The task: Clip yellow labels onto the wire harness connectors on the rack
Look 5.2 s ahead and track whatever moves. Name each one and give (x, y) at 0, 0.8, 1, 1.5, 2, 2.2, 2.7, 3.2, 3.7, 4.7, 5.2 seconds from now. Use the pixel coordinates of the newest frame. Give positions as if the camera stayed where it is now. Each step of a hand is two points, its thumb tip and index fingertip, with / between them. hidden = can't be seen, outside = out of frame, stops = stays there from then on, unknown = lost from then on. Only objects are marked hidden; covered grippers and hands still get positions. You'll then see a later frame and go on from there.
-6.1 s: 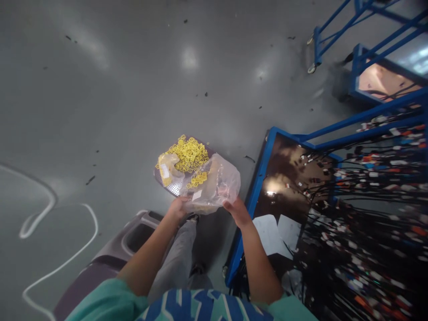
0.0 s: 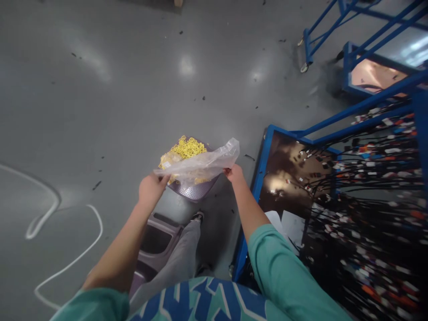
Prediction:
large clear plastic bag: (201, 163) (195, 156) (194, 154) (190, 154) (192, 154) (193, 155) (194, 154) (192, 154) (192, 151) (180, 151) (175, 150)
right hand: (228, 158)/(224, 161) (225, 158)/(220, 159) (224, 157)/(216, 158) (215, 161)/(218, 157) (215, 161)/(219, 158) (216, 162)/(219, 158) (207, 164)/(216, 155) (192, 170)/(197, 160) (192, 162)/(192, 163) (202, 176)/(206, 177) (202, 174)/(204, 173)

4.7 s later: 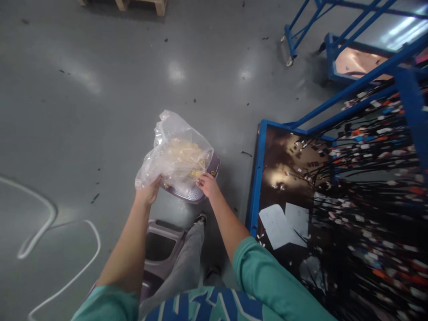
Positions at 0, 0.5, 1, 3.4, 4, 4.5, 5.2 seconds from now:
large clear plastic bag: (174, 153) (169, 153) (245, 204) (280, 196) stops
left hand: (163, 174)/(157, 167) (159, 173)/(156, 170) (218, 214)/(228, 216) unknown
right hand: (198, 176)/(202, 176) (197, 173)/(200, 172) (298, 191)/(270, 181) (270, 236)/(271, 235) (276, 250)/(275, 249) outside unknown

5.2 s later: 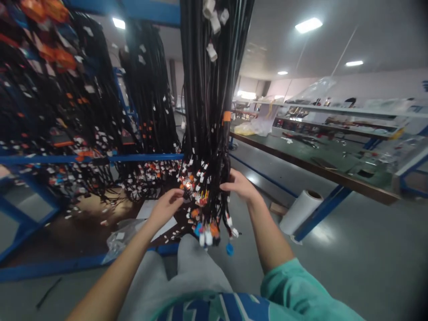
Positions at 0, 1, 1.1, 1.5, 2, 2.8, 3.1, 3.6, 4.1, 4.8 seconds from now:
black wire harness with colored connectors: (204, 192) (174, 192) (171, 195) (180, 188) (182, 193) (176, 192) (174, 195) (164, 210) (160, 209) (170, 210)
left hand: (185, 198)/(185, 192) (168, 194)/(167, 192) (164, 192)/(163, 192) (176, 192)/(176, 194) (180, 195)/(184, 189) (166, 217)/(173, 205) (171, 218)/(178, 208) unknown
right hand: (218, 184)/(216, 173) (182, 189)/(186, 187) (181, 189)/(185, 187) (200, 184)/(196, 184) (188, 180)/(190, 182) (189, 183)/(191, 184) (194, 173)/(198, 161) (160, 227)/(144, 216) (154, 214)/(154, 208) (161, 219)/(154, 210)

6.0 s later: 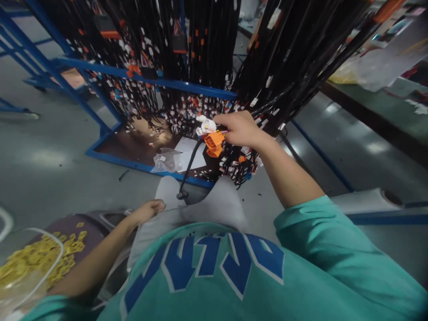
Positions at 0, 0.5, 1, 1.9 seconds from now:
black wire harness with colored connectors: (215, 134) (216, 136) (210, 127) (188, 142)
left hand: (169, 207)/(158, 211) (162, 202)/(162, 207) (167, 217)/(167, 221) (188, 161)/(185, 147)
right hand: (225, 135)/(217, 133) (224, 133)/(218, 133) (215, 129)/(210, 127) (193, 140)/(185, 138)

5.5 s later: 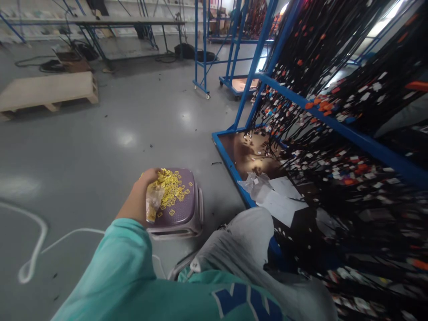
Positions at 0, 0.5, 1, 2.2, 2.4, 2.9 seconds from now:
left hand: (164, 173)/(162, 172) (180, 173)/(181, 168) (331, 253)/(348, 240) unknown

